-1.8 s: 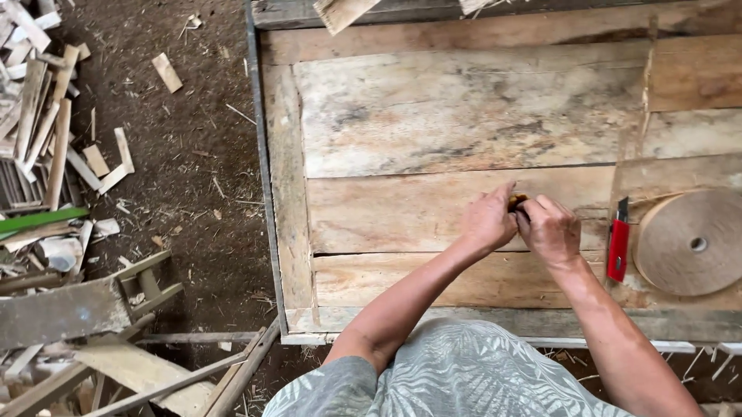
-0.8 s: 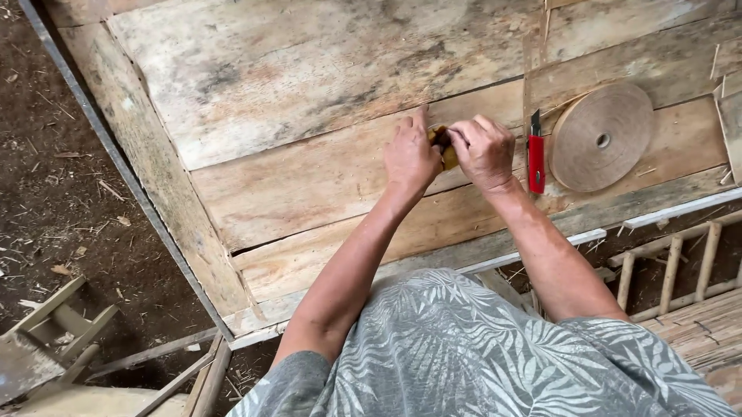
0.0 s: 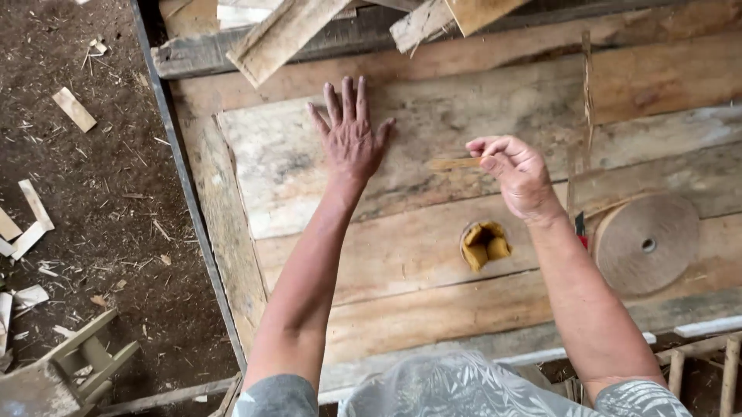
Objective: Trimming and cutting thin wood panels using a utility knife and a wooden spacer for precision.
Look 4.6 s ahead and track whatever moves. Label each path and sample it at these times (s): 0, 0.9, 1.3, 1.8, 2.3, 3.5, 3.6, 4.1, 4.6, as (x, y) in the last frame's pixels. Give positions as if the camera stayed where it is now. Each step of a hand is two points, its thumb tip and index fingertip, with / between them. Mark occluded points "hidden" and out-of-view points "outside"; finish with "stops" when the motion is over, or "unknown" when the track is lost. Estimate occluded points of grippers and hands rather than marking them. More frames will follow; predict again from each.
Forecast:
short strip of brown paper tape: (456, 163) (433, 117) (433, 115) (434, 95) hidden hidden hidden (445, 95) (445, 92)
left hand: (393, 122)/(361, 79) (398, 121)/(361, 76) (397, 121)/(379, 81) (396, 118)/(378, 80) (397, 120)/(382, 84) (401, 114)/(377, 95) (401, 114)/(378, 96) (400, 110)/(381, 91) (399, 111)/(379, 86)
right hand: (482, 159)/(485, 157) (456, 112)/(460, 112) (455, 111)/(458, 110) (456, 97)/(459, 100) (455, 81)/(458, 86) (460, 85)/(462, 87) stops

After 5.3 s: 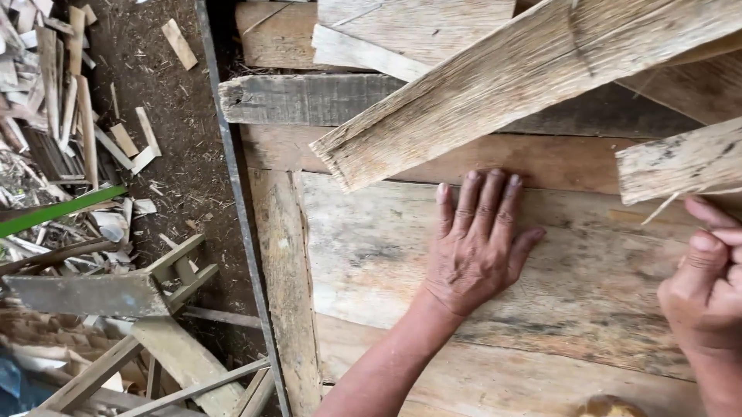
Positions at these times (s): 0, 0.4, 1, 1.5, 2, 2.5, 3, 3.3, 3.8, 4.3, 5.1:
short strip of brown paper tape: (643, 218) (651, 215) (690, 227) (679, 280) (667, 338) (653, 402) outside outside (526, 370) (628, 389) outside
left hand: (543, 229)/(517, 180) (472, 222)/(415, 171) (471, 219)/(413, 173) (485, 247)/(435, 175) (515, 337)/(494, 284) (482, 342)/(471, 315) (483, 357)/(470, 320) (478, 352)/(472, 321) (479, 365)/(486, 352) (527, 398)/(527, 347) (428, 391)/(419, 371)
right hand: (708, 237)/(703, 242) (694, 228)/(673, 223) (733, 248)/outside outside/(741, 247) outside/(736, 286) outside outside outside (558, 385)/(559, 384) outside outside

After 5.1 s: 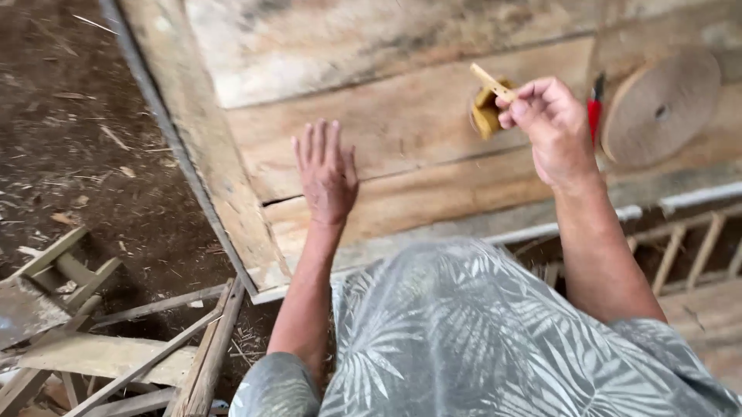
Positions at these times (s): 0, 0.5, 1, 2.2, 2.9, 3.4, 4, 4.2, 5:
short strip of brown paper tape: (492, 82) (517, 172) (468, 234) (531, 225) (532, 215) (482, 223) (474, 221) (468, 222) (446, 208)
left hand: (352, 147)/(336, 122) (411, 205)/(415, 186) (430, 222)/(429, 187) (442, 238)/(439, 209) (398, 228)/(391, 208) (398, 221)/(390, 193) (357, 221)/(333, 195) (306, 229)/(273, 212) (290, 183)/(262, 157)
right hand: (516, 100)/(520, 93) (529, 189)/(538, 182) (479, 245)/(482, 239) (544, 234)/(544, 229) (544, 223)/(548, 219) (498, 234)/(503, 228) (488, 233)/(492, 228) (484, 233)/(488, 229) (459, 224)/(464, 217)

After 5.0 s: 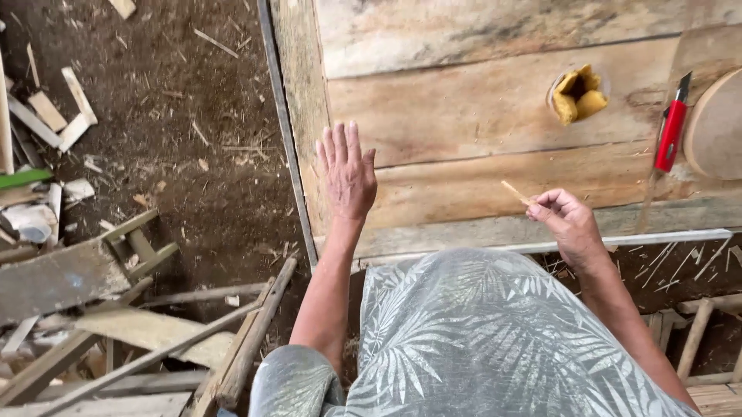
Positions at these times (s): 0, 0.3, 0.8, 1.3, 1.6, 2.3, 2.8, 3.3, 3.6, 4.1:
short strip of brown paper tape: (517, 193) (511, 178) (497, 162) (507, 142) (522, 153) (597, 221) (736, 216) outside outside outside
left hand: (371, 150)/(351, 123) (395, 77)/(392, 44) (409, 43)/(397, 11) outside outside (535, 198)/(550, 175) (637, 196)/(648, 173) (684, 180)/(693, 153) (705, 150)/(724, 122) (688, 169)/(701, 142)
right hand: (531, 210)/(536, 204) (526, 186)/(533, 184) (512, 170)/(517, 166) (515, 155)/(522, 154) (527, 166)/(532, 164) (601, 237)/(605, 238) (741, 230)/(740, 230) outside outside outside

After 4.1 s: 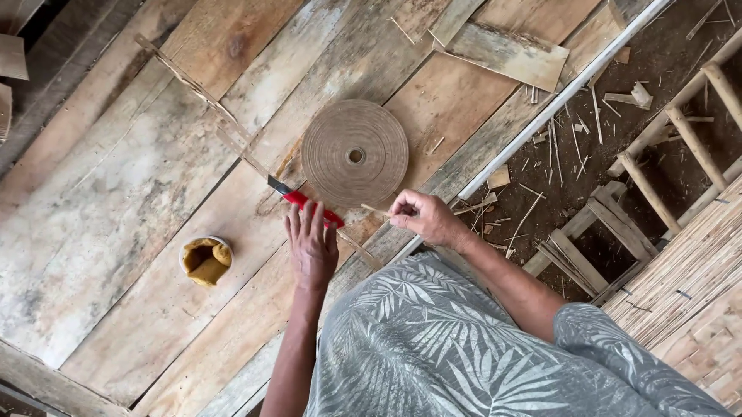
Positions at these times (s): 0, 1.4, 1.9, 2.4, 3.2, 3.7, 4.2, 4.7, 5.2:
short strip of brown paper tape: (377, 211) hidden hidden hidden hidden outside outside outside (455, 4)
short brown veneer scrap: (420, 16) (420, 16) (420, 16) (420, 16) (420, 16) (420, 16) (485, 6) (477, 26) (477, 26)
long pale grey veneer scrap: (458, 17) (458, 17) (458, 17) (458, 17) (458, 17) (458, 17) outside outside outside
left hand: (337, 224)/(322, 203) (395, 100)/(375, 93) (373, 88)/(353, 88) (372, 80)/(353, 91) (389, 66)/(337, 38) (409, 23)/outside (440, 47)/(442, 20) (420, 84)/(418, 60) (433, 98)/(424, 61)
right hand: (389, 223)/(393, 217) outside unknown

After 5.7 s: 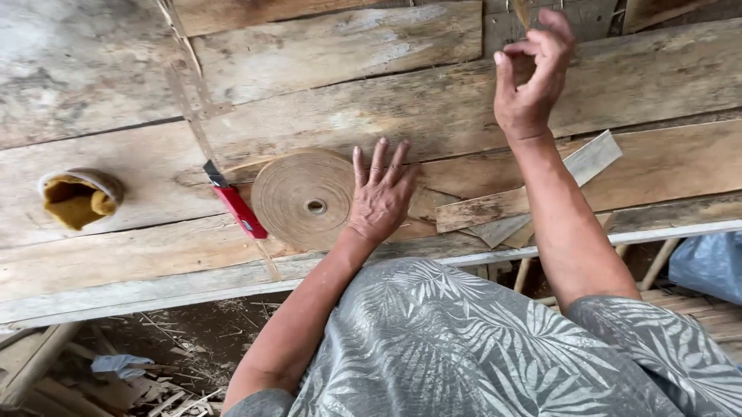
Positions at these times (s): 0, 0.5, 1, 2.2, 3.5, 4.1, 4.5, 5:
short strip of brown paper tape: (521, 14) (513, 19) (507, 24) (503, 118) (443, 158) (437, 160) (448, 152) hidden
left hand: (410, 184)/(420, 166) (402, 186)/(420, 158) (408, 139)/(410, 102) (427, 153)/(441, 94) (438, 167)/(450, 113) (440, 159)/(451, 107) (439, 157)/(452, 105) (433, 165)/(455, 107)
right hand: (504, 53)/(529, 35) (496, 58)/(519, 41) (497, 59)/(520, 47) (500, 120)/(509, 124) (454, 157)/(456, 158) (454, 151)/(462, 151) (459, 162)/(477, 150) (421, 189)/(447, 156)

